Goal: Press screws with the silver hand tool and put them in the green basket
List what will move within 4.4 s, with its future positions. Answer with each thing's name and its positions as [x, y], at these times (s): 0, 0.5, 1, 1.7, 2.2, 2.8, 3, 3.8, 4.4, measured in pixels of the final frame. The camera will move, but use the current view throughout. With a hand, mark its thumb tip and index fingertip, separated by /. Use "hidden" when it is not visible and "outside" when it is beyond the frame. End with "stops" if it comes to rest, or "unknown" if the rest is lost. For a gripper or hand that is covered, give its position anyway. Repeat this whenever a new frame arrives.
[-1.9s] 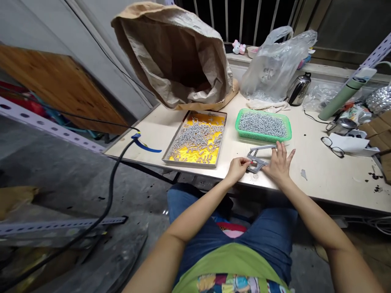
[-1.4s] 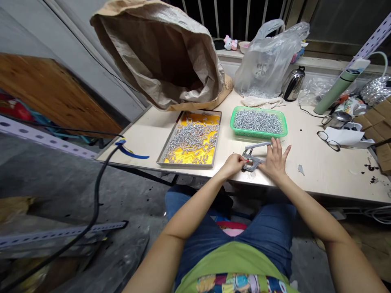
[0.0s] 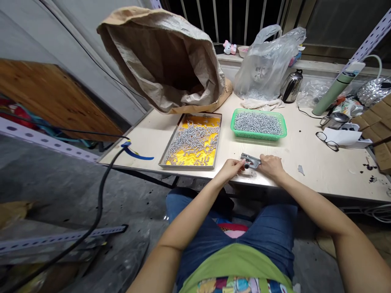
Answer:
silver hand press tool: [252, 162] [255, 156] [261, 154] [259, 157] [258, 158] [259, 153] [258, 154] [261, 156] [260, 159]
left hand: [246, 158]/[246, 168] [253, 161]/[248, 164] [246, 157]/[245, 159] [204, 139]/[207, 138] [182, 143]/[184, 147] [177, 146]/[175, 143] [175, 147]/[175, 143] [184, 145]/[185, 147] [189, 146]/[186, 143]
right hand: [254, 161]/[261, 160] [255, 154]/[265, 145] [259, 151]/[270, 143] [257, 154]/[268, 144] [256, 156]/[266, 145] [256, 154]/[266, 142] [256, 154]/[265, 141] [259, 155]/[266, 145] [258, 157]/[266, 147]

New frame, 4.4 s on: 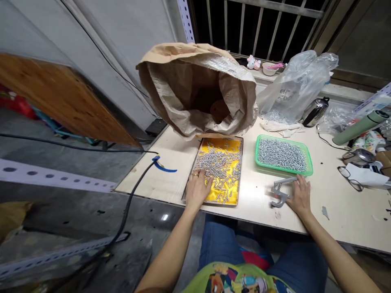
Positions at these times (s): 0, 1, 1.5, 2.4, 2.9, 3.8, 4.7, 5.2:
silver hand press tool: [282, 194] [279, 187] [279, 189] [274, 193] [268, 194] [266, 199] [267, 198] [270, 197]
small silver screw: hidden hidden hidden [235, 186] [260, 199] [256, 201] [257, 200] [258, 198]
left hand: [211, 176]/[207, 170] [195, 174]/[196, 169] [222, 191]/[222, 193] [236, 188]/[234, 186] [263, 202]/[250, 181] [258, 207]/[252, 180] [257, 202]/[255, 202] [259, 198]/[257, 196]
right hand: [280, 191]/[289, 180] [280, 188]/[289, 176] [279, 188]/[287, 177] [275, 190]/[284, 176] [270, 193]/[278, 174] [270, 197]/[277, 178] [271, 197]/[279, 179] [273, 197]/[281, 179]

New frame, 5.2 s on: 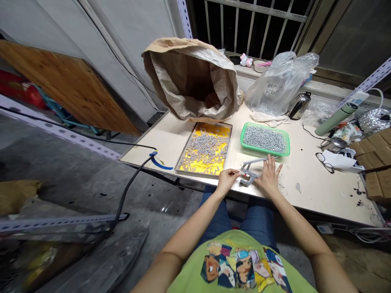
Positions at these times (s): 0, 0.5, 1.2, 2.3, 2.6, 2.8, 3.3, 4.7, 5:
silver hand press tool: [251, 174] [252, 174] [251, 175] [269, 176] [260, 175] [257, 172] [256, 174] [252, 173] [251, 171]
small silver screw: [240, 173] hidden hidden hidden [247, 178] [242, 171] stops
left hand: [241, 172]/[239, 172] [237, 176]/[236, 176] [235, 175]/[238, 174] [248, 176]/[250, 172] [246, 175]/[244, 175] [240, 174]/[242, 172] [240, 174]/[239, 174] [243, 168]/[239, 166] [247, 167]/[246, 177]
right hand: [254, 173]/[261, 159] [254, 171]/[263, 159] [253, 173]/[263, 160] [269, 174]/[282, 164] [261, 171]/[272, 160] [256, 170]/[269, 159] [256, 171]/[267, 158] [258, 172]/[262, 166] [255, 170]/[259, 167]

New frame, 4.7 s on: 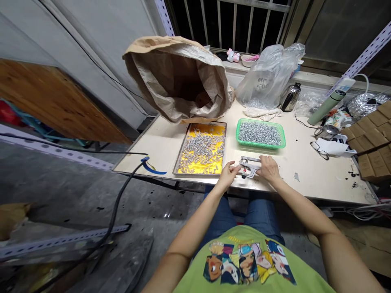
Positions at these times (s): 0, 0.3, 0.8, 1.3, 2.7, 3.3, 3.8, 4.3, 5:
silver hand press tool: [251, 168] [249, 166] [258, 168] [261, 170] [251, 167] stops
small silver screw: [241, 167] [243, 169] [248, 158] hidden hidden hidden hidden hidden hidden
left hand: [242, 164]/[237, 162] [245, 162]/[245, 172] [249, 155]/[247, 159] [235, 142]/[234, 139] [246, 167]/[244, 170] [248, 170]/[244, 171] [250, 171]/[245, 171] [244, 163]/[240, 165] [246, 172]/[244, 174]
right hand: [256, 166]/[259, 160] [253, 164]/[257, 162] [258, 167]/[267, 159] [259, 170]/[269, 162] [252, 164]/[261, 152] [253, 164]/[262, 151] [254, 164]/[263, 151] [253, 163]/[264, 151] [251, 166]/[262, 152]

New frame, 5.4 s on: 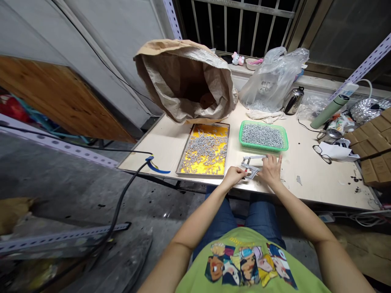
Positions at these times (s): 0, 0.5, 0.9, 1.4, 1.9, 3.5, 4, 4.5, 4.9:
silver hand press tool: [252, 168] [251, 169] [259, 169] [260, 170] [258, 169] hidden [231, 160] [249, 160] [262, 163]
small silver screw: [246, 172] [246, 170] [246, 156] hidden hidden hidden hidden hidden hidden
small silver screw: hidden hidden hidden hidden hidden hidden [222, 168] [244, 164] [256, 165]
left hand: [249, 173]/[247, 175] [251, 165]/[248, 173] [249, 155]/[246, 158] [234, 142]/[232, 138] [203, 159]/[205, 160] [180, 185]/[180, 188] [225, 166]/[222, 169] [247, 164]/[242, 166] [259, 166]/[254, 168]

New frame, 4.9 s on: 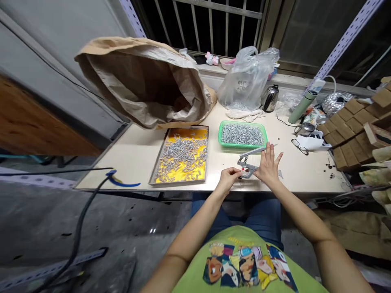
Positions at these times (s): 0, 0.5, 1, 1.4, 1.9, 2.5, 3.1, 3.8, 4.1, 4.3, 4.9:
small silver screw: [243, 170] [248, 176] [240, 175] [238, 173] [247, 169] [241, 140] hidden hidden hidden hidden hidden
small silver screw: hidden hidden hidden hidden hidden hidden hidden hidden [196, 143] [230, 163] [239, 169]
left hand: [246, 171]/[241, 173] [250, 178]/[247, 178] [239, 171]/[241, 175] [240, 169]/[239, 176] [249, 169]/[246, 170] [242, 141]/[240, 138] [194, 159]/[196, 159] [201, 150]/[203, 148] [201, 149]/[201, 145] [228, 160]/[224, 153] [238, 172]/[233, 160]
right hand: [250, 164]/[260, 148] [255, 168]/[266, 153] [250, 166]/[256, 159] [248, 164]/[250, 163] [253, 165]/[260, 159] [253, 164]/[263, 159] [251, 165]/[261, 160] [251, 165]/[261, 160] [251, 165]/[261, 159] [251, 165]/[260, 156] [244, 165]/[252, 152]

